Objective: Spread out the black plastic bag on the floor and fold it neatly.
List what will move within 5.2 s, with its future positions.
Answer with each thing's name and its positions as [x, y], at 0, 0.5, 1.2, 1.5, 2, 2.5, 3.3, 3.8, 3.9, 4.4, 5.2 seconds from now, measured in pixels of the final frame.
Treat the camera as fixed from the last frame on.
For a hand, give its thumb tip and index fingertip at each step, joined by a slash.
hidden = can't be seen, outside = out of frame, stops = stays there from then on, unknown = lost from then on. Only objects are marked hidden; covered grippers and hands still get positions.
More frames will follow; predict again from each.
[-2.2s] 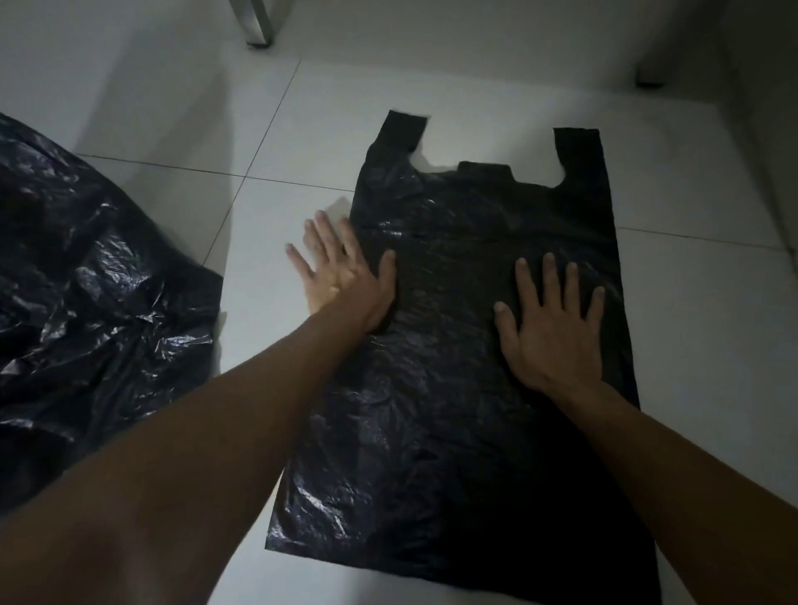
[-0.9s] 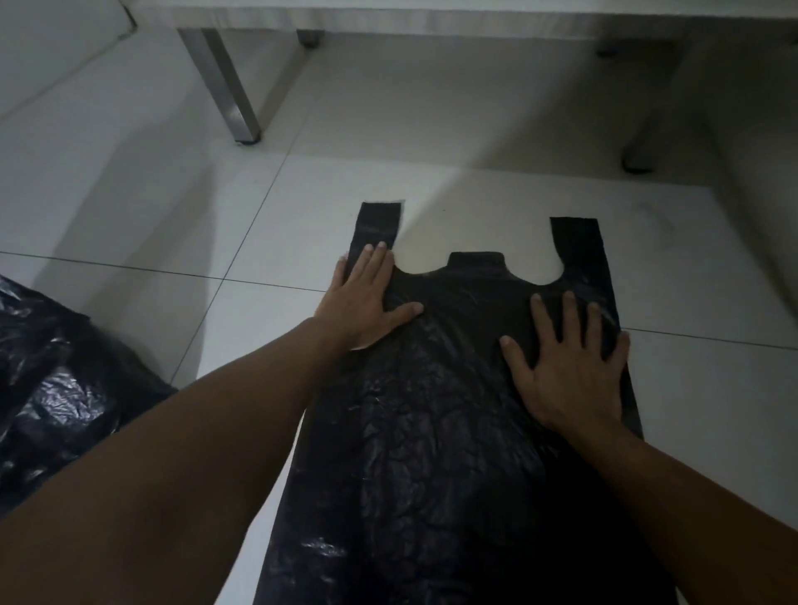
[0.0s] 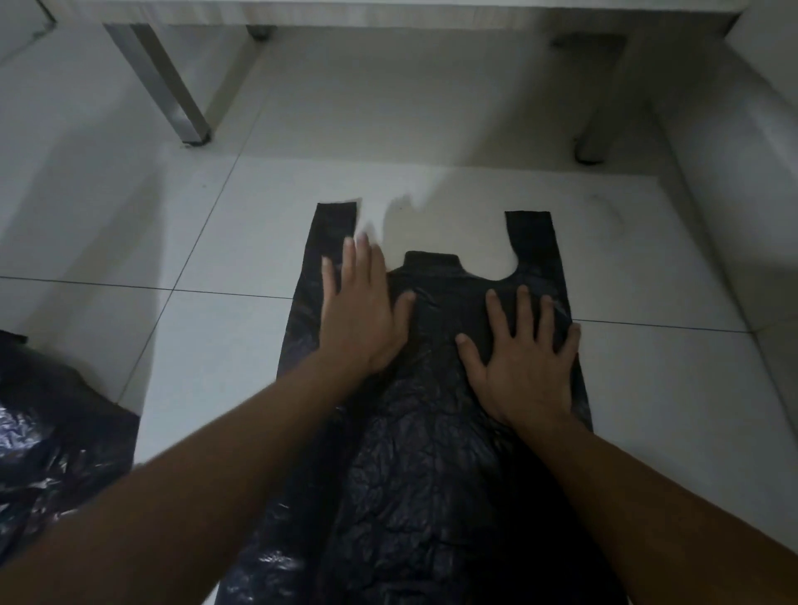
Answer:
black plastic bag: [50, 437] [50, 437] [50, 437] [50, 437] [50, 437] [50, 437] [50, 437] outside outside outside outside
left hand: [409, 287]/[371, 241] [423, 334]/[387, 284] [417, 335]/[385, 287] [412, 408]/[392, 341] [396, 555]/[374, 463] outside/[340, 581] outside outside outside outside [48, 580]/[42, 501]
right hand: [463, 335]/[496, 291] [492, 289]/[531, 256] [498, 390]/[524, 334] [477, 449]/[509, 373] [463, 578]/[495, 477] outside/[496, 598] outside outside outside [143, 544]/[144, 524] [186, 489]/[178, 428]

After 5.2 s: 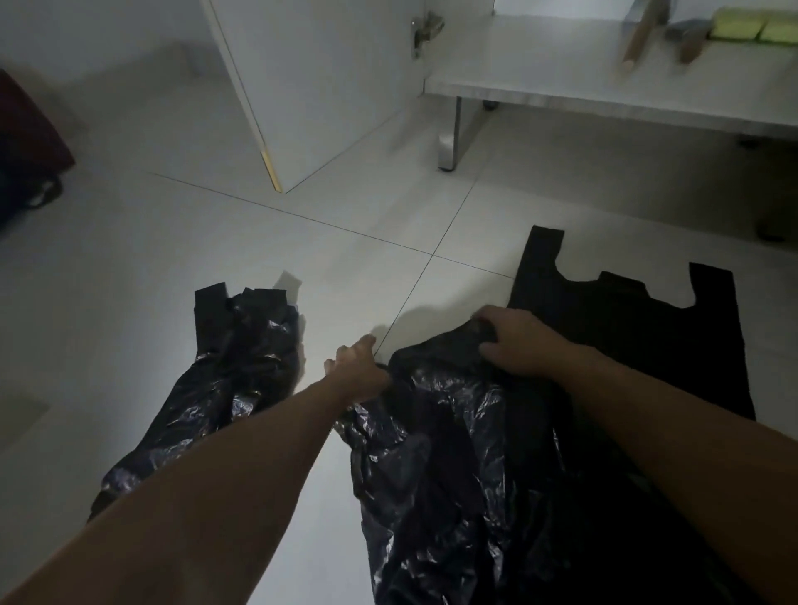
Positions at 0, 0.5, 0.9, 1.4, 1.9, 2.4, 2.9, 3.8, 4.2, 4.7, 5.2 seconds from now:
black plastic bag: [455, 468] [462, 466] [482, 445] outside [632, 361] [619, 408] [618, 405] [621, 418] [611, 414] stops
left hand: [384, 379]/[374, 342] [386, 346]/[411, 314] [394, 298]/[400, 282] outside [489, 466]/[520, 457] [469, 505]/[495, 497] [475, 503]/[489, 509] [569, 504]/[561, 472] [573, 530]/[537, 451] [565, 524]/[526, 443] [567, 537]/[519, 444]
right hand: [482, 349]/[472, 319] [501, 342]/[466, 334] [579, 331]/[582, 299] outside [733, 543]/[778, 536] [758, 588]/[764, 580] outside [738, 579]/[732, 554] [662, 551]/[687, 500] [639, 577]/[687, 507] [646, 583]/[690, 516]

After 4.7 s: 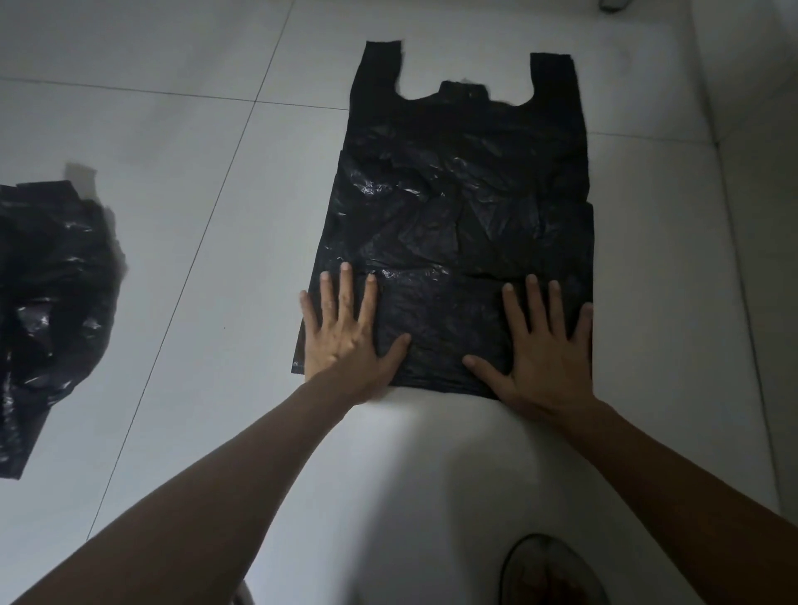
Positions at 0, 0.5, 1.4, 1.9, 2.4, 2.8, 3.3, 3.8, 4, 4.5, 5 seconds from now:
left hand: [407, 331]/[369, 273] [406, 341]/[361, 276] [448, 319]/[442, 272] [428, 285]/[416, 236] [426, 291]/[418, 242] [426, 281]/[419, 241] [392, 210]/[369, 173] [439, 229]/[425, 185] [438, 227]/[425, 183] [443, 218]/[430, 173] [400, 141]/[361, 105]
right hand: [469, 353]/[510, 287] [476, 355]/[514, 294] [496, 325]/[514, 284] [495, 324]/[514, 282] [479, 267]/[495, 226] [498, 264]/[525, 225] [499, 265]/[525, 226] [466, 242]/[482, 195] [502, 213]/[521, 180] [507, 204]/[540, 172] [508, 202]/[539, 170]

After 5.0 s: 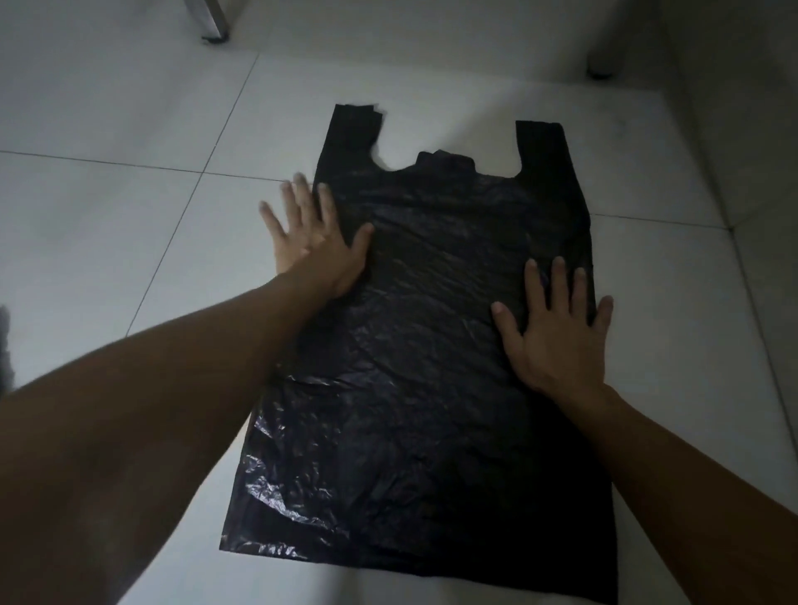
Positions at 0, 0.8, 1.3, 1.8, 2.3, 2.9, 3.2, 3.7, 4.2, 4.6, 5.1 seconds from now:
black plastic bag: [436, 343] [442, 341] [438, 336] [435, 327] [442, 326] [443, 324] [444, 327] [443, 341] [440, 353] [439, 361] [392, 372]
left hand: [371, 227]/[325, 184] [407, 257]/[386, 206] [402, 223]/[376, 174] [397, 195]/[358, 148] [442, 224]/[404, 176] [440, 223]/[405, 175] [439, 226]/[405, 178] [435, 300]/[416, 244] [419, 417]/[398, 344] [381, 475]/[361, 397] [317, 464]/[309, 396]
right hand: [500, 304]/[535, 261] [489, 235]/[528, 201] [491, 237]/[532, 201] [492, 236]/[531, 201] [490, 237]/[531, 201] [504, 201]/[536, 174] [496, 274]/[518, 228] [483, 299]/[506, 240] [479, 410]/[504, 338] [483, 501]/[507, 419] [444, 511]/[477, 406]

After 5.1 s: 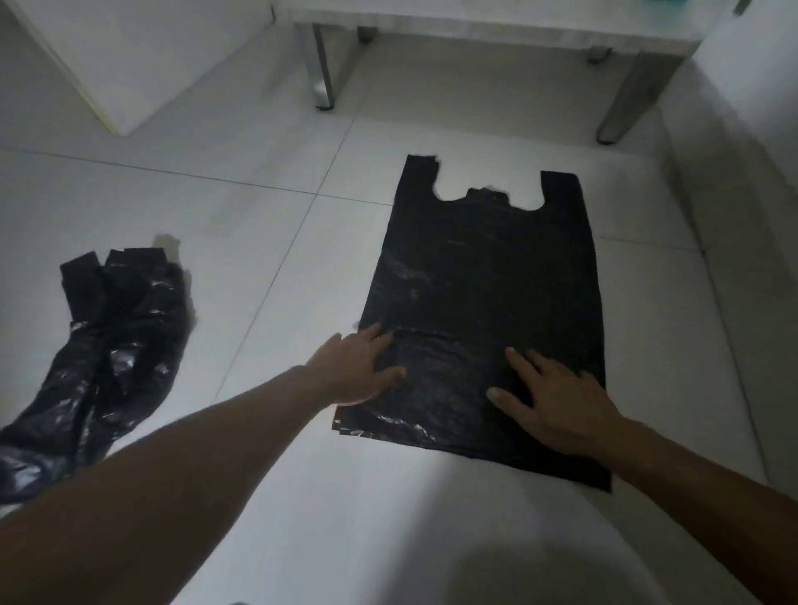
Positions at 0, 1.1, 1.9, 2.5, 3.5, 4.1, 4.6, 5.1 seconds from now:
black plastic bag: [106, 368] [164, 369] [226, 285] [319, 290] [471, 300] [485, 234] [496, 265] [484, 297]
black plastic bag: hidden hidden [115, 362] [119, 398] [222, 315] stops
left hand: [404, 368]/[394, 335] [82, 369]/[79, 362] [11, 323]/[0, 318] [181, 280]/[182, 247] [488, 350]/[503, 404] [442, 165]/[441, 143] [412, 292]/[401, 272] [399, 349]/[376, 331]
right hand: [490, 384]/[509, 344] [139, 355]/[171, 360] [316, 248]/[314, 234] [401, 243]/[389, 232] [623, 297]/[627, 286] [593, 268]/[579, 236] [592, 336]/[591, 329] [573, 401]/[591, 382]

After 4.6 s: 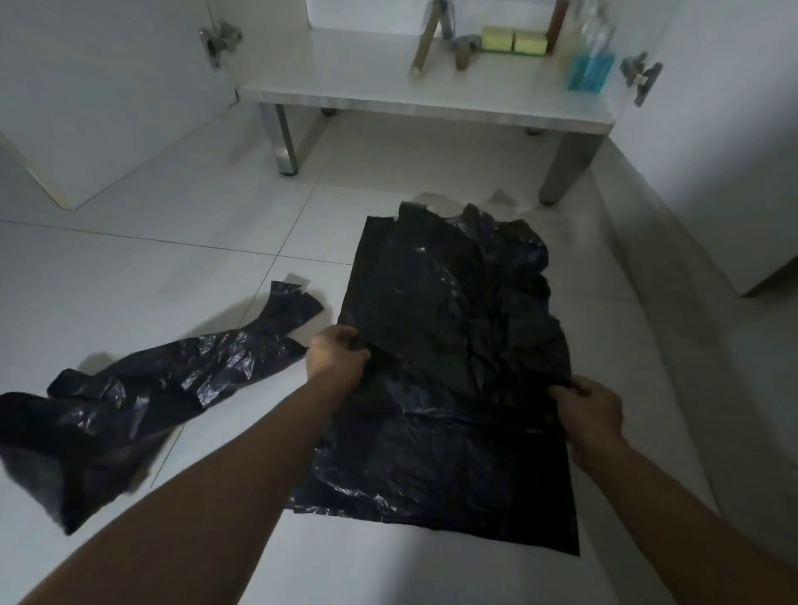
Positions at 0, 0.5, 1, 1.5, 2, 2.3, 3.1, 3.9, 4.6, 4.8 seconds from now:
black plastic bag: [455, 318] [445, 355] [442, 363] [438, 365] [438, 372] [440, 372] [439, 365] [443, 367] stops
left hand: [368, 354]/[357, 334] [356, 414]/[333, 394] [331, 445]/[317, 420] [324, 457]/[312, 436] [326, 466]/[312, 435] [318, 471]/[303, 437] [418, 464]/[398, 403] [440, 446]/[415, 391] [420, 450]/[398, 394] [419, 449]/[396, 394]
right hand: [546, 390]/[544, 383] [533, 459]/[550, 438] [538, 508]/[562, 470] [540, 507]/[560, 484] [542, 529]/[563, 493] [548, 533]/[566, 492] [471, 474]/[489, 420] [479, 469]/[500, 418] [474, 457]/[491, 409] [474, 457]/[491, 409]

